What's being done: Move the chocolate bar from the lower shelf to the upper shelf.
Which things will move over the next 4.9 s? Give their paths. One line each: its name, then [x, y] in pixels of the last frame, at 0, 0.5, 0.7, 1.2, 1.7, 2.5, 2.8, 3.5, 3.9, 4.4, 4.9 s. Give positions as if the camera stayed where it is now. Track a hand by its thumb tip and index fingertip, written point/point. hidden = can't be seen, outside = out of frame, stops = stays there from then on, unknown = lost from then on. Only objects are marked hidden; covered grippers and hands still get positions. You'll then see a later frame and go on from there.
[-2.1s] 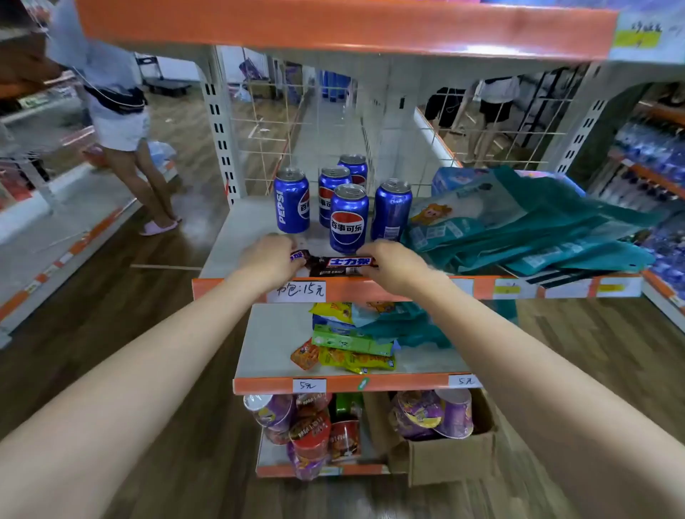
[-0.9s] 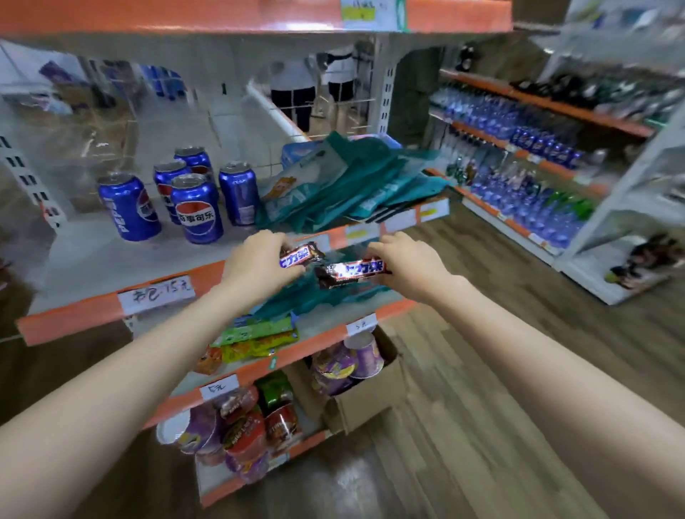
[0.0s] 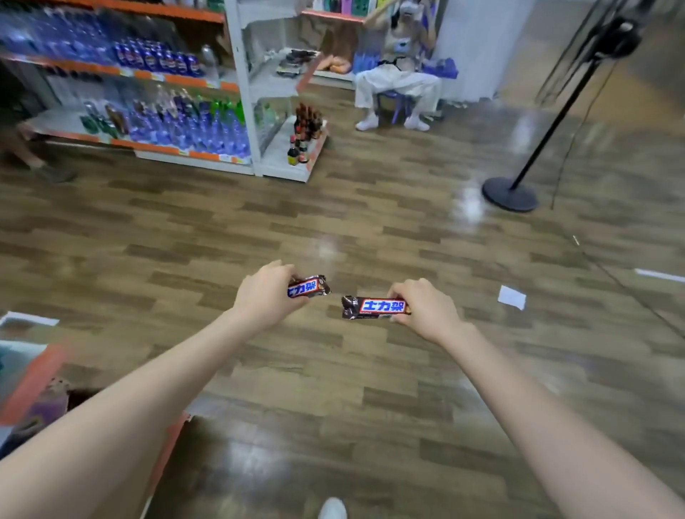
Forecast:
short brown Snickers bar: [305, 287] [348, 236] [352, 202] [374, 150] [389, 113] [378, 75] [378, 66] [381, 46] [368, 33] [345, 24] [326, 25]
long brown Snickers bar: [377, 307] [395, 262] [391, 231] [396, 176] [410, 129] [399, 84] [399, 76] [402, 56] [386, 43] [360, 31] [338, 28]
left hand: [309, 296]/[304, 283] [349, 241]/[349, 231] [353, 207]/[354, 199] [374, 154]/[375, 147] [391, 117]/[390, 111] [379, 78]/[377, 74] [380, 68]/[377, 64] [383, 47]/[381, 46] [370, 34]/[367, 32] [348, 26]/[344, 24] [330, 26]/[324, 24]
right hand: [386, 315]/[389, 298] [404, 268]/[407, 257] [398, 236]/[402, 226] [401, 180]/[404, 174] [416, 134]/[416, 128] [402, 85]/[403, 84] [403, 77]/[404, 75] [406, 56]/[405, 55] [389, 43]/[388, 41] [363, 31]/[361, 29] [341, 27]/[337, 26]

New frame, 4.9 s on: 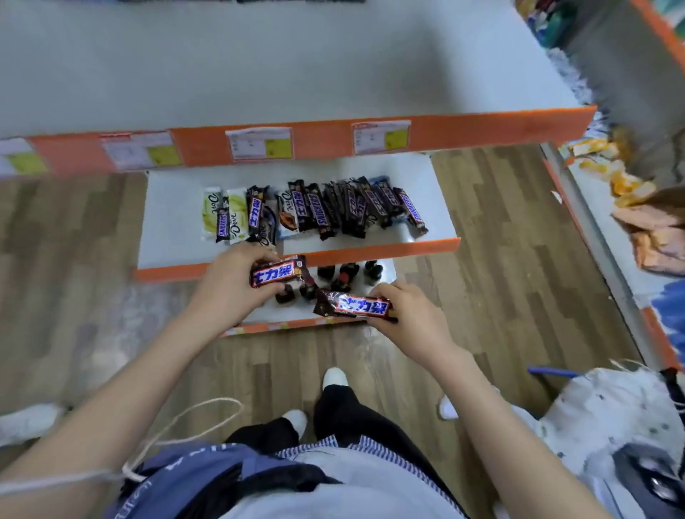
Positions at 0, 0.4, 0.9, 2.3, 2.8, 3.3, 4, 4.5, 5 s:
short brown Snickers bar: [277, 272] [251, 270] [255, 271] [159, 105] [182, 52] [255, 44] outside outside outside
long brown Snickers bar: [356, 306] [342, 283] [347, 277] [281, 114] [301, 55] [358, 39] [417, 7] outside outside
left hand: [282, 287]/[278, 261] [258, 284]/[250, 259] [262, 282]/[254, 258] [170, 119]/[164, 81] [186, 69]/[184, 29] [260, 58]/[257, 27] [347, 6]/outside outside [358, 8]/outside
right hand: [366, 316]/[368, 298] [355, 294]/[350, 271] [360, 287]/[354, 264] [306, 142]/[300, 107] [324, 86]/[321, 57] [373, 65]/[371, 41] [421, 36]/[425, 17] [418, 5]/outside [416, 4]/outside

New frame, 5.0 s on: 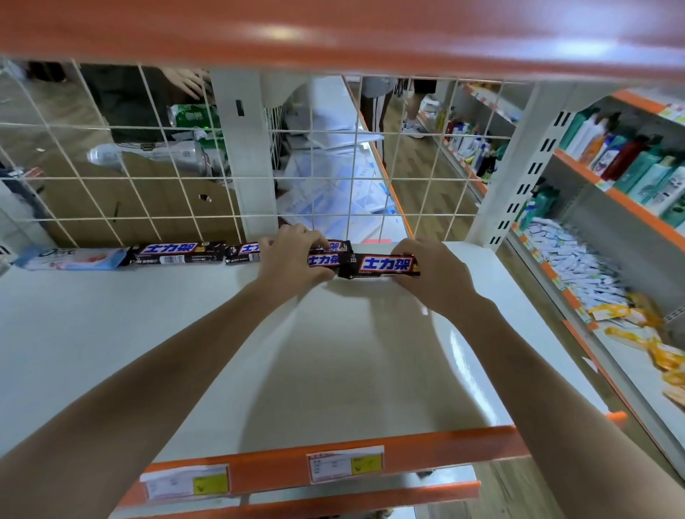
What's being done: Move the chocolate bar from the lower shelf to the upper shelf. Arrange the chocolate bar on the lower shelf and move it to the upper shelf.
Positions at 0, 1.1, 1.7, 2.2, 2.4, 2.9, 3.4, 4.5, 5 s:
long brown Snickers bar: [380, 265] [194, 275] [165, 255] [169, 260] [167, 259] [156, 262] [161, 269] stops
left hand: [336, 271]/[327, 246] [118, 313]/[105, 267] [92, 291]/[93, 249] [102, 291]/[102, 248] [99, 289]/[102, 248] [115, 300]/[116, 260] [141, 371]/[146, 331] outside outside
right hand: [391, 273]/[394, 257] [196, 288]/[196, 266] [165, 265]/[168, 245] [165, 270]/[175, 244] [159, 271]/[171, 244] [178, 270]/[186, 253] [202, 344]/[195, 328] outside outside

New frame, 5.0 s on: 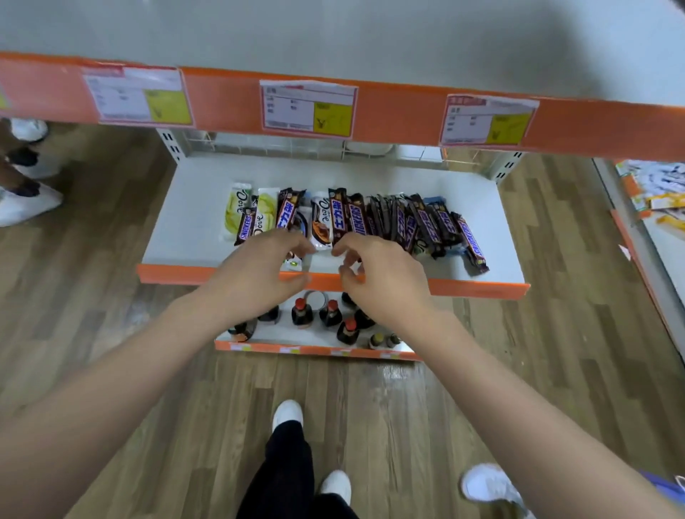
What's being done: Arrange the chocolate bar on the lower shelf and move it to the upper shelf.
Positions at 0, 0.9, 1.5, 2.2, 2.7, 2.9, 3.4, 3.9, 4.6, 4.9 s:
long brown Snickers bar: [286, 214] [286, 214] [285, 212] [291, 227] [289, 233] [283, 233] [284, 252] [282, 276] [238, 136] outside
long brown Snickers bar: [338, 215] [338, 215] [335, 215] [317, 230] [313, 243] [307, 246] [327, 262] [353, 272] [356, 165] [318, 11]
left hand: [309, 272]/[315, 250] [278, 252]/[276, 240] [293, 230]/[277, 224] [296, 234]/[284, 230] [290, 240]/[285, 227] [280, 241]/[279, 226] [281, 255]/[281, 243] [278, 284]/[285, 247] [233, 166]/[232, 100] [177, 12]/outside
right hand: [342, 263]/[332, 249] [311, 250]/[307, 244] [334, 240]/[343, 219] [330, 231]/[312, 204] [323, 243]/[309, 226] [321, 244]/[309, 227] [352, 268]/[344, 246] [387, 280]/[382, 246] [392, 198]/[404, 124] [359, 62]/outside

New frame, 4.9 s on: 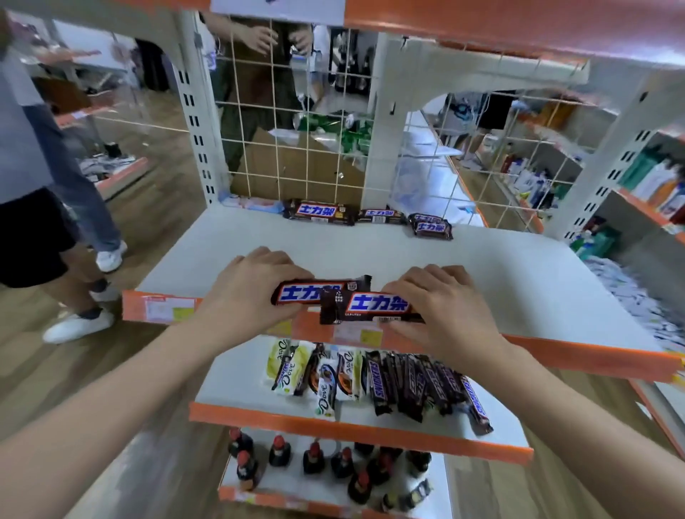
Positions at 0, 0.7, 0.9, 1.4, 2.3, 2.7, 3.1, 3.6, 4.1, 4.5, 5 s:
long brown Snickers bar: [317, 292] [308, 234] [315, 224] [320, 216] [321, 222] stops
long brown Snickers bar: [371, 305] [350, 241] [347, 235] [349, 226] [343, 228] [328, 226] [308, 215] [308, 220] [309, 219] [313, 218] [325, 228]
left hand: [307, 301]/[317, 276] [303, 237]/[305, 220] [308, 226]/[310, 208] [312, 218]/[314, 201] [310, 225]/[312, 204] [288, 221]/[288, 199] [266, 209]/[270, 195] [272, 208]/[276, 194] [280, 213]/[283, 199] [296, 215]/[300, 200] [335, 237]/[340, 218]
right hand: [390, 323]/[393, 292] [354, 258]/[362, 238] [351, 249]/[358, 230] [352, 240]/[361, 221] [350, 239]/[355, 221] [331, 237]/[338, 218] [312, 227]/[322, 207] [309, 229]/[323, 213] [308, 228]/[323, 209] [326, 228]/[341, 208] [376, 245]/[389, 234]

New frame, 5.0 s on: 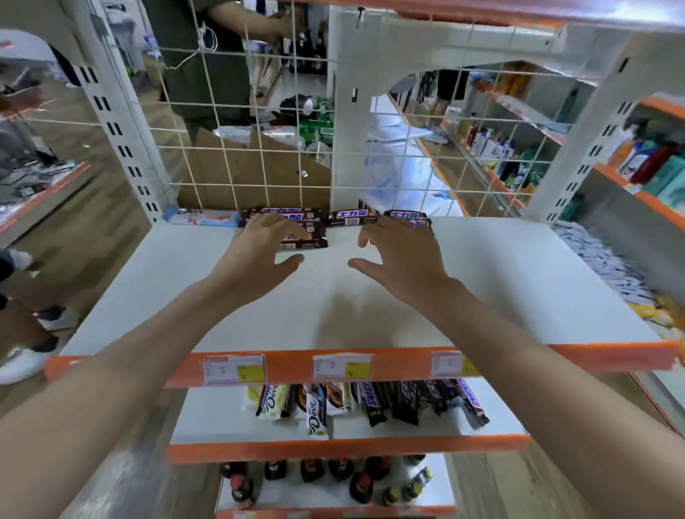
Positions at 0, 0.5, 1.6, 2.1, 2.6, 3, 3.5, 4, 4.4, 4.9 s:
left hand: [301, 254]/[305, 230] [343, 315]/[349, 288] [383, 517]/[380, 488] [363, 479]/[364, 462] [345, 440]/[344, 432] [324, 427]/[319, 422] [336, 421]/[303, 409] [318, 415]/[299, 402] [315, 414]/[297, 403] [305, 426]/[294, 402]
right hand: [349, 258]/[363, 242] [395, 318]/[406, 296] [408, 517]/[410, 491] [388, 482]/[389, 468] [372, 440]/[373, 433] [358, 432]/[359, 423] [337, 421]/[328, 397] [343, 413]/[336, 403] [347, 421]/[330, 411] [331, 397]/[341, 387]

